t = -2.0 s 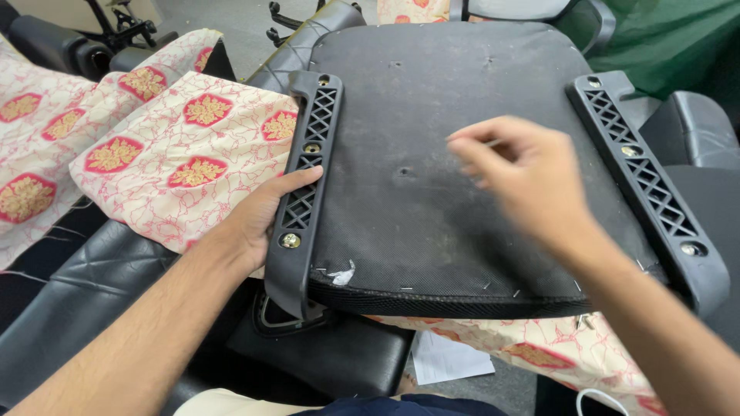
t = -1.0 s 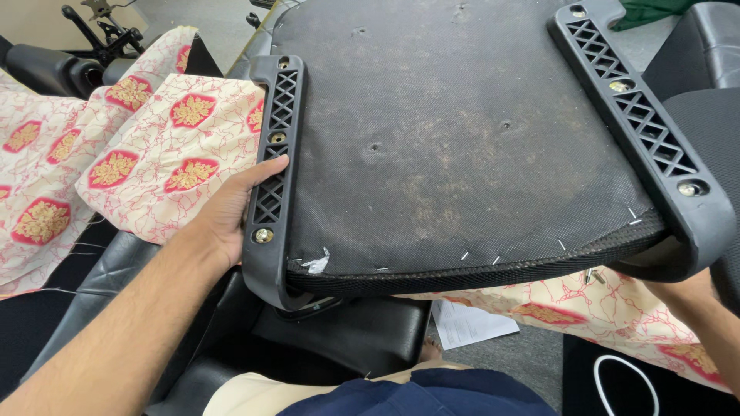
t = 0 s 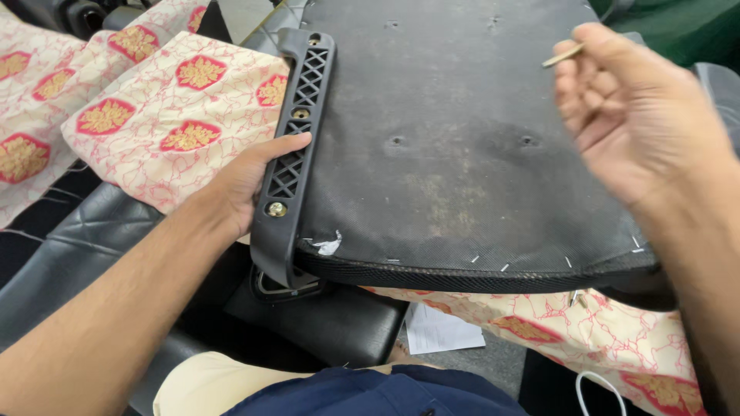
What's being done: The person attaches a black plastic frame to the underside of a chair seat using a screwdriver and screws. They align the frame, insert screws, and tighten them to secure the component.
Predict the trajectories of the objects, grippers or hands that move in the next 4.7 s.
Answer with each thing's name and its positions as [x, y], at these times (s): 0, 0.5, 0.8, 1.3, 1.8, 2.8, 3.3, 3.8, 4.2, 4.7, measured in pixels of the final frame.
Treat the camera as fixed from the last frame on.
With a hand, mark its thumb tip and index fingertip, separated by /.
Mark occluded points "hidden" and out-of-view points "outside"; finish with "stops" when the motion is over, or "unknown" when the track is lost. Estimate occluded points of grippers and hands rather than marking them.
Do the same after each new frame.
brass screw: [563, 55] [313, 90] [314, 99] [301, 113] [301, 110] hidden hidden hidden hidden [300, 114]
right hand: [593, 32]/[582, 47] [306, 74]/[304, 65] [307, 80]/[305, 73] [296, 102]/[297, 95] [296, 107]/[303, 101] [293, 102]/[303, 98] [283, 104]/[299, 97] [290, 104]/[296, 99] [292, 107]/[298, 104] [314, 86]/[314, 78]

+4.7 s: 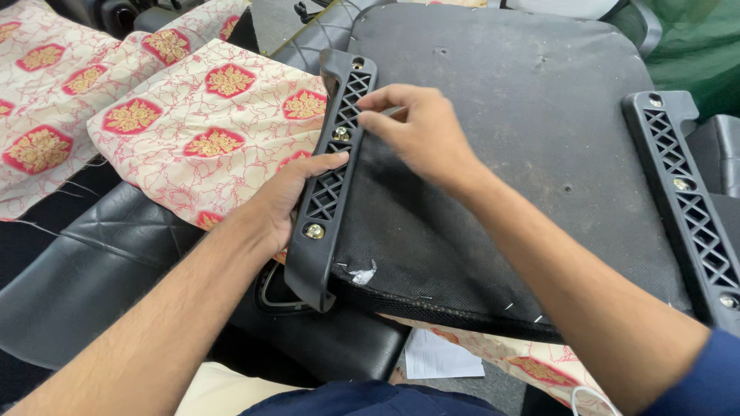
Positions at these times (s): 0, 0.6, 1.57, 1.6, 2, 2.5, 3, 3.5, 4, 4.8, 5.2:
black-handled screwdriver: hidden hidden hidden hidden hidden [398, 42] [352, 12] [370, 11] [370, 17] [339, 10] [342, 2]
right hand: [365, 115]/[363, 106] [650, 208]/[650, 208] [633, 220]/[635, 219] [632, 220]/[634, 219] [676, 144]/[670, 144] [399, 18]/[398, 11] [341, 22]/[345, 3] [352, 31]/[357, 8] [350, 32]/[358, 22] [326, 39]/[331, 12] [336, 43]/[319, 13]

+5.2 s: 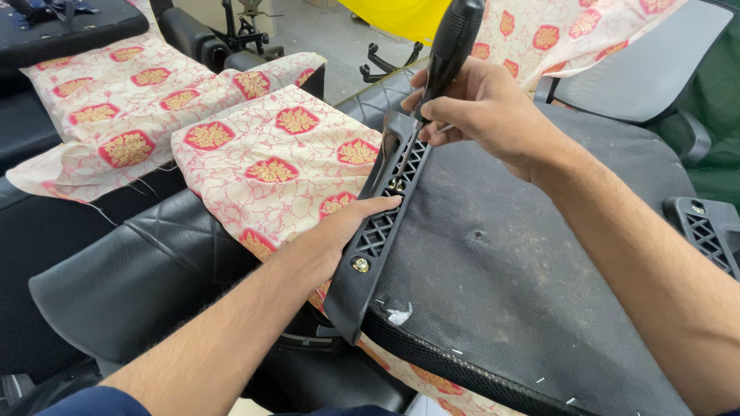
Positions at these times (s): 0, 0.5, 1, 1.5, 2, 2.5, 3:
black-handled screwdriver: [438, 81] [428, 75] [443, 76] [436, 77] [432, 77] [434, 74] [520, 210]
right hand: [426, 111]/[416, 85] [407, 106]/[417, 93] [432, 105]/[417, 93] [419, 109]/[419, 100] [411, 110]/[419, 99] [417, 100]/[420, 95] [500, 198]/[527, 215]

